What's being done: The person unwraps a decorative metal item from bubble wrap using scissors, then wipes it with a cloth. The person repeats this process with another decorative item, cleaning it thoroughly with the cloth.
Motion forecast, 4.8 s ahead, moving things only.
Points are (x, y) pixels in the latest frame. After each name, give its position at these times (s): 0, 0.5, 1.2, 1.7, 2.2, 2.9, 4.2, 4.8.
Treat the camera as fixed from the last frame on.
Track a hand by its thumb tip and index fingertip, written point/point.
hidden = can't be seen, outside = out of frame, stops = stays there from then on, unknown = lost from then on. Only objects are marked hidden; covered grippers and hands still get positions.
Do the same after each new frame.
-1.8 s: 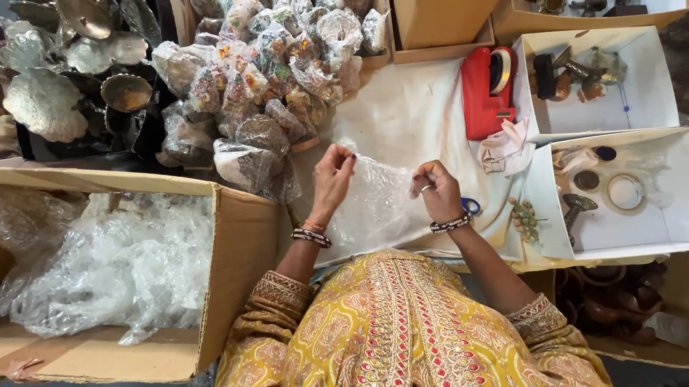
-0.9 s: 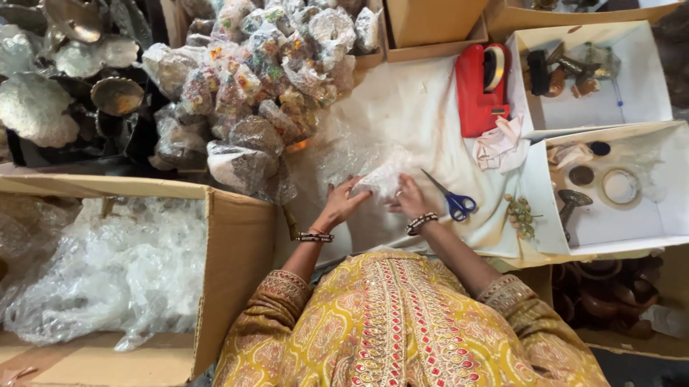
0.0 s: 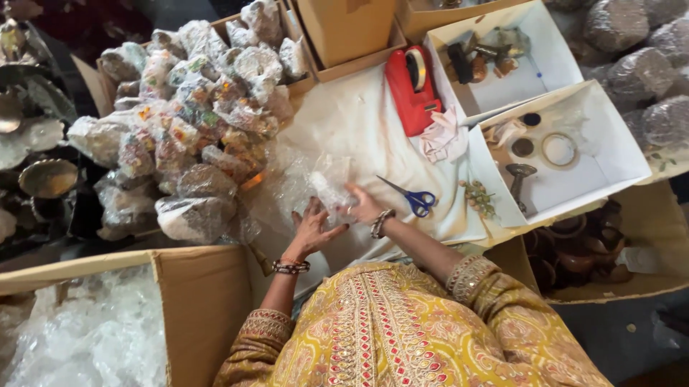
clear bubble wrap sheet: (308, 185) (320, 190) (316, 196) (314, 203) (335, 196) (320, 205) (318, 203) (326, 207)
left hand: (345, 230)/(333, 209) (332, 217)/(327, 198) (344, 235)/(335, 207) (293, 215)/(278, 201) (336, 235)/(323, 209) (321, 231)/(298, 208) (309, 211)/(296, 186) (123, 67)/(82, 24)
right hand: (340, 208)/(344, 185) (390, 216)/(389, 215) (339, 223)/(331, 200) (346, 229)/(344, 194) (367, 200)/(361, 186) (342, 222)/(328, 194) (338, 221)/(328, 192) (342, 215)/(331, 191)

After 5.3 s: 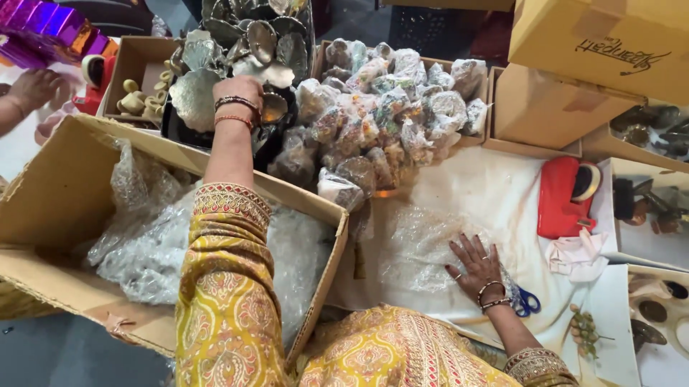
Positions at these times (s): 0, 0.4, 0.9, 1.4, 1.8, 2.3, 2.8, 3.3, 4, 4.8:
scalloped metal lamp with round base: (265, 72) (241, 34) (323, 43) (508, 182) (460, 232) (453, 245) (453, 248) (453, 249) (447, 247) (453, 242)
blue-handled scissors: (523, 299) (523, 299) (523, 299) (523, 299) (523, 299) (513, 275) (516, 287) (513, 292) (527, 293) (550, 295)
left hand: (261, 105)/(261, 94) (203, 36)/(214, 31) (304, 17)/(311, 23) (501, 184)/(496, 169) (464, 254)/(452, 245) (436, 277)/(429, 269) (446, 253)/(424, 235) (432, 247)/(428, 256) (431, 249)/(422, 259) (442, 257)/(436, 255)
right hand: (447, 268)/(451, 241) (445, 267)/(450, 242) (445, 269)/(450, 245) (485, 253)/(483, 232) (498, 252)/(490, 241) (501, 275)/(511, 263) (494, 295)/(516, 287) (486, 300)/(501, 288) (493, 284)/(503, 277) (468, 239)/(455, 236)

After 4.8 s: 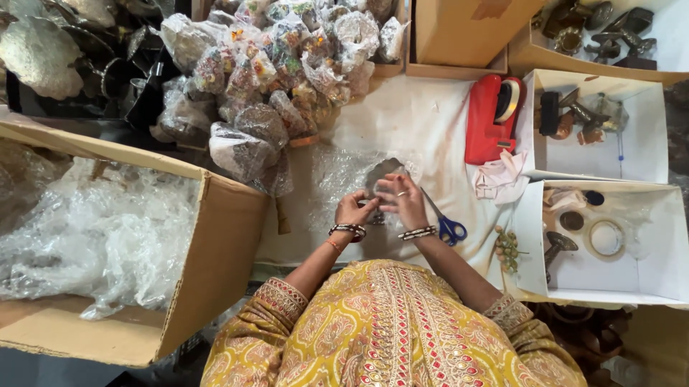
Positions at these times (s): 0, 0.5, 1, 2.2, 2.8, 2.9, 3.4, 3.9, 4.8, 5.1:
clear bubble wrap sheet: (361, 188) (364, 190) (368, 185) (385, 183) (386, 180) (384, 178) (378, 185) (372, 186) (365, 186) (365, 188)
scalloped metal lamp with round base: (384, 183) (389, 186) (386, 181) (385, 182) (387, 181) (384, 180) (379, 183) (373, 184) (365, 186) (366, 188)
left hand: (377, 200)/(373, 199) (379, 199)/(373, 202) (355, 186)/(345, 175) (380, 190)/(381, 180) (381, 193)/(392, 183) (381, 192)/(389, 189) (373, 196)/(365, 184) (357, 216)/(352, 214) (375, 201)/(378, 194) (371, 198)/(360, 160)
right hand: (398, 177)/(387, 176) (421, 203)/(417, 188) (383, 207)/(379, 188) (408, 183)/(408, 172) (417, 175)/(416, 171) (404, 180)/(402, 175) (390, 184)/(391, 179) (388, 182)/(384, 179) (386, 203)/(378, 186) (402, 210)/(400, 200)

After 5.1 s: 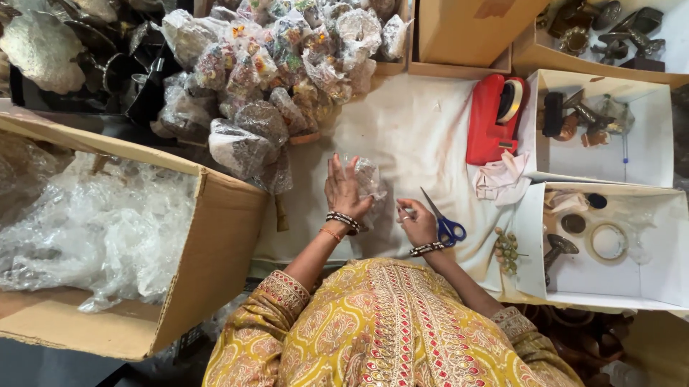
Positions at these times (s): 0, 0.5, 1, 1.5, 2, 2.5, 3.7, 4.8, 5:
clear bubble wrap sheet: (364, 188) (370, 188) (368, 186) (355, 191) (322, 184) (331, 179) (378, 197) (362, 217) (368, 218)
scalloped metal lamp with round base: (364, 188) (370, 188) (368, 186) (355, 189) (322, 186) (331, 179) (378, 199) (362, 218) (368, 219)
left hand: (369, 198)/(358, 159) (373, 194)/(344, 152) (373, 193)/(359, 181) (354, 193)/(349, 185) (313, 180)/(321, 172) (329, 179)/(326, 174) (359, 184)/(359, 159) (359, 179)/(353, 181) (361, 188)/(353, 185)
right hand: (400, 210)/(398, 200) (403, 215)/(400, 212) (404, 215)/(399, 211) (404, 215)/(402, 212) (347, 229)/(361, 211) (352, 216)/(355, 216) (409, 186)/(402, 186) (383, 199)/(381, 209) (391, 199)/(389, 211)

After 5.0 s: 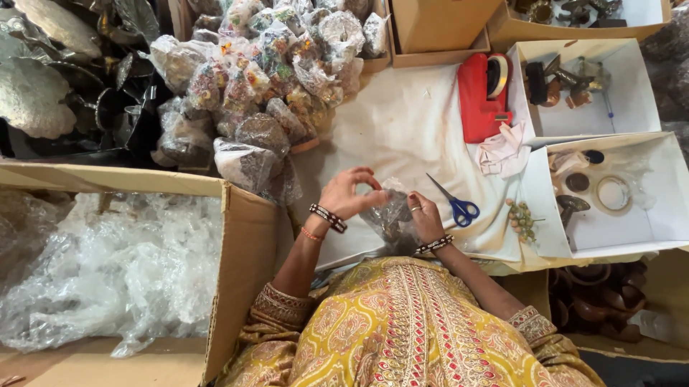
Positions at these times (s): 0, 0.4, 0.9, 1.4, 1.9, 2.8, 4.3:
clear bubble wrap sheet: (392, 217) (386, 214) (380, 209) (381, 203) (387, 130) (377, 106) (381, 106)
scalloped metal lamp with round base: (392, 218) (386, 216) (381, 210) (380, 202) (384, 130) (377, 106) (381, 106)
left hand: (383, 189)/(373, 187) (378, 189)/(372, 188) (369, 193)/(365, 187) (355, 178)/(360, 169) (351, 189)/(342, 168) stops
right hand: (410, 194)/(408, 207) (405, 190)/(397, 200) (398, 187)/(384, 190) (402, 172)/(388, 179) (415, 111)/(406, 132) (398, 86)/(402, 100) (405, 185)/(410, 185)

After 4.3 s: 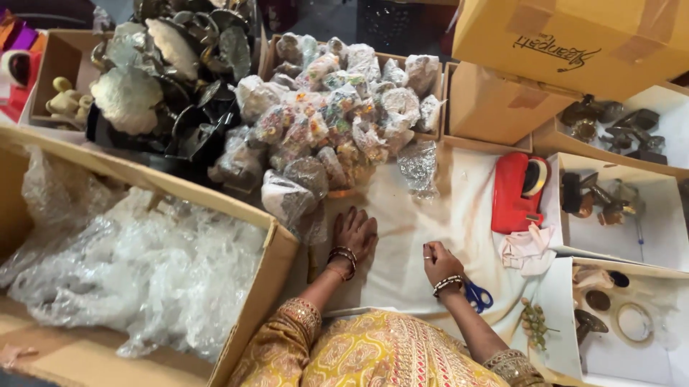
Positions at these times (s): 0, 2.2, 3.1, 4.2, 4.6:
scalloped metal lamp with round base: (172, 48) (376, 34) (403, 261) (392, 233) (406, 234)
left hand: (374, 237)/(371, 217) (380, 20)/(397, 12) (425, 223)/(435, 231) (389, 267)/(399, 251) (415, 266)/(405, 243)
right hand: (426, 246)/(430, 246) (428, 244)/(432, 245) (426, 285)/(412, 275) (452, 277)/(465, 257) (463, 271)/(472, 255)

